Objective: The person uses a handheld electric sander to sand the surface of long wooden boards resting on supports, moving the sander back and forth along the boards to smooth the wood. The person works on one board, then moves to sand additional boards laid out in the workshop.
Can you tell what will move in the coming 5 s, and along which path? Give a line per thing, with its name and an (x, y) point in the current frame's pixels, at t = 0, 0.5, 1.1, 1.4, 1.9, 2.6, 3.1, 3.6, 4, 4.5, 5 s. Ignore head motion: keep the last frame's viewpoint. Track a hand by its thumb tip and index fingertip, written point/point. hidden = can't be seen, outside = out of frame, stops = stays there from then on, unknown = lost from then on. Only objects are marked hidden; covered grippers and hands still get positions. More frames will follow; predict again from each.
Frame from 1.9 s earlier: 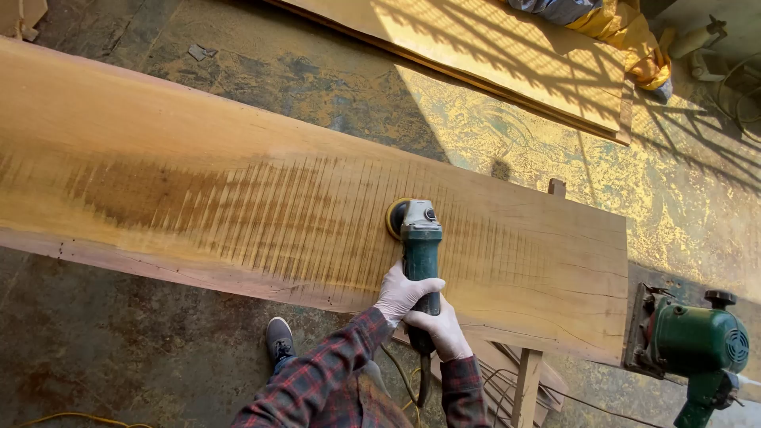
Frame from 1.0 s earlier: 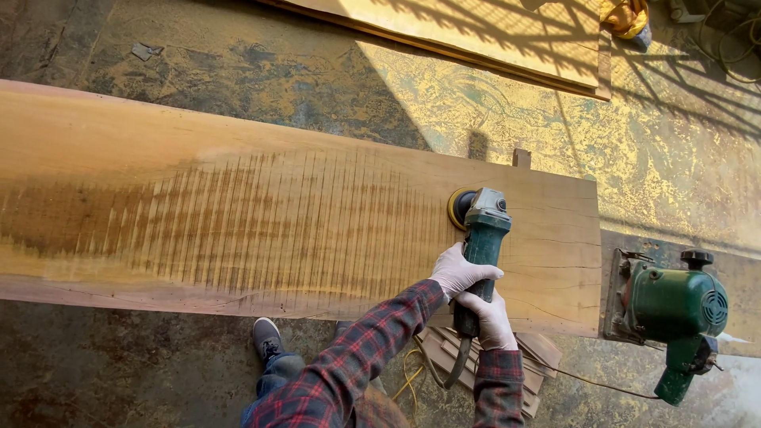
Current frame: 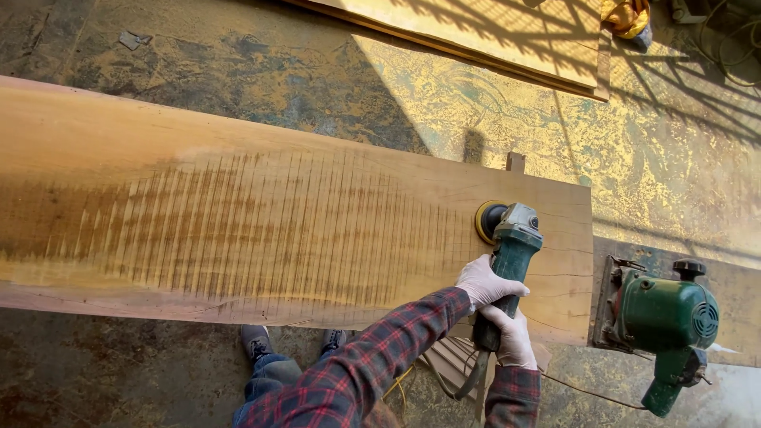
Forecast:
green handheld electric sander with yellow disc: (510, 262) (465, 241) (339, 201) (263, 194) (319, 210) (256, 221) (325, 223) (220, 212) (303, 214) (262, 229) (247, 235)
left hand: (524, 292)/(499, 267) (480, 269)/(459, 248) (353, 221)/(348, 210) (278, 209)/(280, 202) (334, 226)/(334, 213) (270, 239)/(270, 229) (333, 248)/(334, 229) (238, 229)/(242, 217) (312, 234)/(314, 217) (274, 253)/(277, 234) (260, 256)/(264, 243)
right hand: (485, 307)/(482, 300) (447, 288)/(445, 284) (328, 252)/(335, 249) (249, 245)/(261, 237) (300, 255)/(310, 250) (246, 278)/(262, 261) (300, 271)/(310, 269) (211, 269)/(229, 257) (279, 263)/(292, 258) (243, 285)/(259, 273) (231, 297)/(250, 280)

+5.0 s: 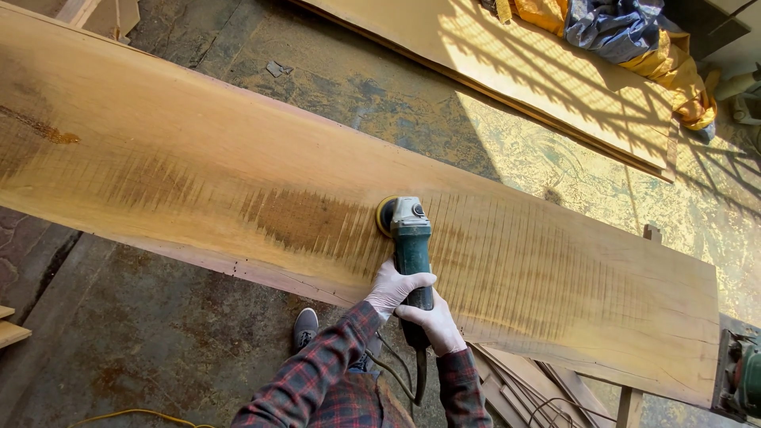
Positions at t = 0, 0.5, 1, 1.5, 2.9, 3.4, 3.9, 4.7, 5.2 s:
green handheld electric sander with yellow disc: (413, 256) (495, 270) (420, 261) (457, 287) (470, 308) (427, 297) (536, 321) (418, 309) (561, 333)
left hand: (429, 276)/(422, 264) (510, 296)/(491, 275) (438, 286)/(427, 271) (473, 313)/(457, 291) (482, 334)/(468, 310) (445, 319)/(434, 302) (553, 355)/(528, 326) (437, 326)/(425, 310) (580, 361)/(557, 335)
right hand: (400, 310)/(404, 297) (475, 310)/(472, 307) (408, 317)/(411, 304) (438, 340)/(440, 326) (448, 353)/(451, 341) (415, 355)/(422, 333) (512, 364)/(509, 354) (420, 375)/(422, 341) (536, 375)/(531, 362)

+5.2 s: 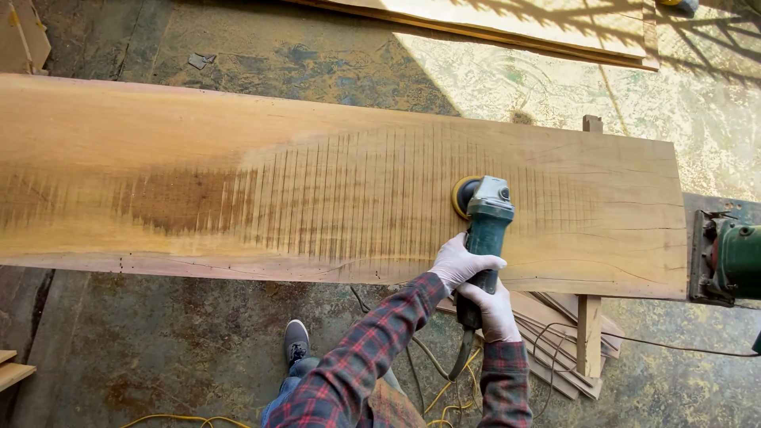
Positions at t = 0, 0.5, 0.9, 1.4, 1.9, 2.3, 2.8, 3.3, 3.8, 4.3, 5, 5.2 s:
green handheld electric sander with yellow disc: (484, 238) (453, 235) (415, 252) (449, 235) (323, 229) (185, 222) (264, 230) (203, 233) (286, 222) (181, 225) (263, 222) (209, 222)
left hand: (500, 260)/(484, 242) (470, 263)/(454, 245) (434, 273)/(422, 257) (467, 261)/(452, 242) (334, 251)/(331, 233) (202, 239)/(209, 228) (271, 250)/(276, 236) (213, 249)/(221, 236) (288, 246)/(297, 231) (194, 240)/(204, 230) (270, 245)/(278, 229) (221, 241)/(229, 229)
right hand: (462, 286)/(464, 275) (434, 286)/(438, 274) (410, 312)/(415, 293) (434, 282)/(435, 274) (311, 281)/(322, 271) (170, 280)/(199, 262) (240, 283)/(261, 271) (188, 292)/(219, 267) (261, 270)/(281, 258) (160, 282)/(194, 260) (239, 272)/(258, 263) (186, 275)/(216, 262)

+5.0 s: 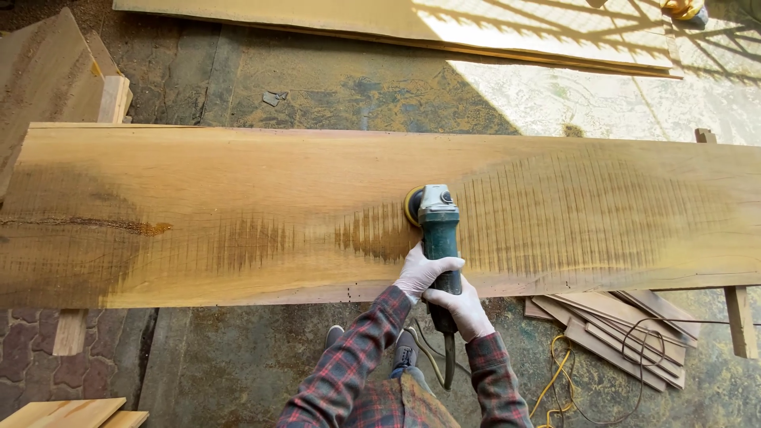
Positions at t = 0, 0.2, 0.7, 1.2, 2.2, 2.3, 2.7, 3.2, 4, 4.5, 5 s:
green handheld electric sander with yellow disc: (440, 243) (389, 247) (444, 237) (482, 223) (453, 241) (491, 241) (486, 249) (350, 272) (446, 272) (431, 280) (473, 276)
left hand: (460, 264)/(448, 248) (411, 264)/(401, 253) (463, 253)/(452, 239) (501, 242)/(487, 228) (473, 260)/(459, 246) (509, 262)/(490, 246) (506, 273)/(485, 254) (373, 286)/(364, 275) (466, 296)/(451, 277) (452, 300)/(437, 283) (494, 303)/(475, 279)
right hand: (431, 292)/(433, 282) (387, 300)/(394, 285) (435, 287)/(439, 275) (469, 266)/(470, 261) (445, 292)/(447, 283) (476, 289)/(477, 282) (477, 296)/(476, 290) (358, 329)/(370, 303) (436, 326)/(441, 309) (426, 338)/(432, 313) (463, 331)/(462, 319)

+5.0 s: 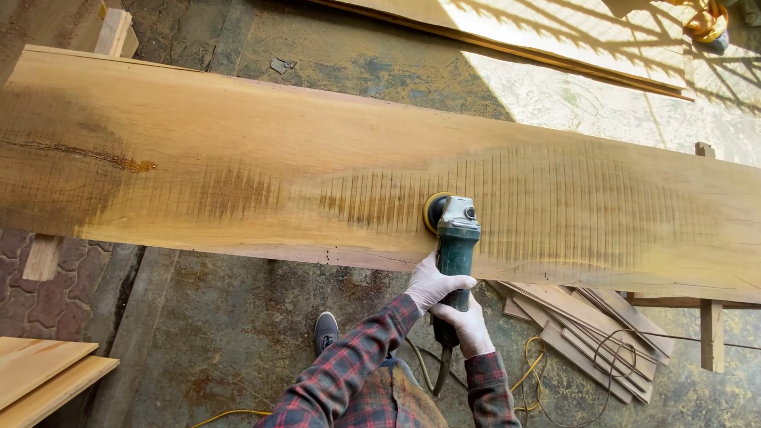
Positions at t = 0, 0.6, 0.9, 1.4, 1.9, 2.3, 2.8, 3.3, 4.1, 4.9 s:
green handheld electric sander with yellow disc: (454, 256) (335, 253) (415, 240) (453, 242) (306, 224) (393, 232) (383, 239) (403, 242) (385, 258) (473, 251)
left hand: (471, 282)/(456, 260) (357, 271)/(348, 258) (433, 260)/(421, 245) (471, 266)/(455, 247) (331, 235)/(325, 224) (410, 252)/(399, 239) (401, 260)/(390, 245) (421, 264)/(409, 249) (404, 281)/(392, 264) (487, 277)/(470, 253)
right hand: (436, 306)/(438, 297) (336, 316)/(352, 288) (405, 294)/(411, 281) (439, 289)/(443, 281) (312, 278)/(326, 262) (381, 284)/(388, 274) (374, 293)/(379, 281) (391, 294)/(398, 282) (375, 316)/(385, 296) (452, 297)/(452, 288)

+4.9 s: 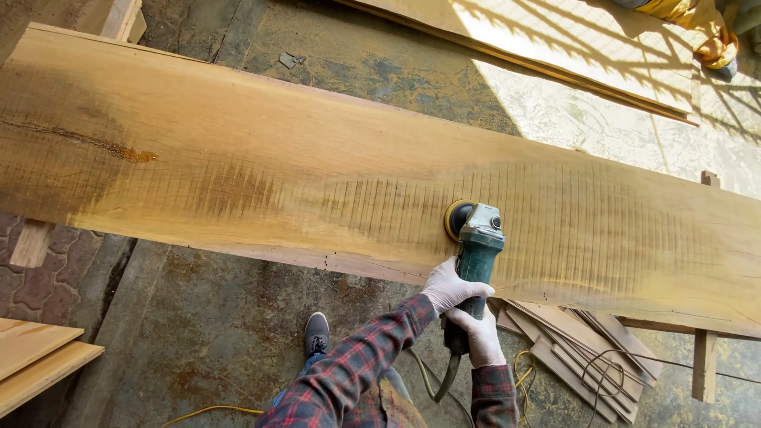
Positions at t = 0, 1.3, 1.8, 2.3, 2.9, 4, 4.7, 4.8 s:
green handheld electric sander with yellow disc: (474, 264) (417, 233) (432, 231) (407, 220) (402, 210) (325, 224) (382, 236) (358, 235)
left hand: (488, 291)/(471, 266) (433, 257)/(422, 241) (447, 254)/(436, 239) (425, 242)/(413, 228) (420, 227)/(410, 218) (346, 239)/(341, 228) (401, 255)/(390, 241) (375, 252)/(369, 239)
right hand: (452, 310)/(452, 300) (402, 282)/(408, 272) (411, 283)/(415, 275) (396, 266)/(398, 263) (394, 262)/(398, 256) (323, 276)/(330, 264) (373, 289)/(379, 279) (351, 291)/(360, 278)

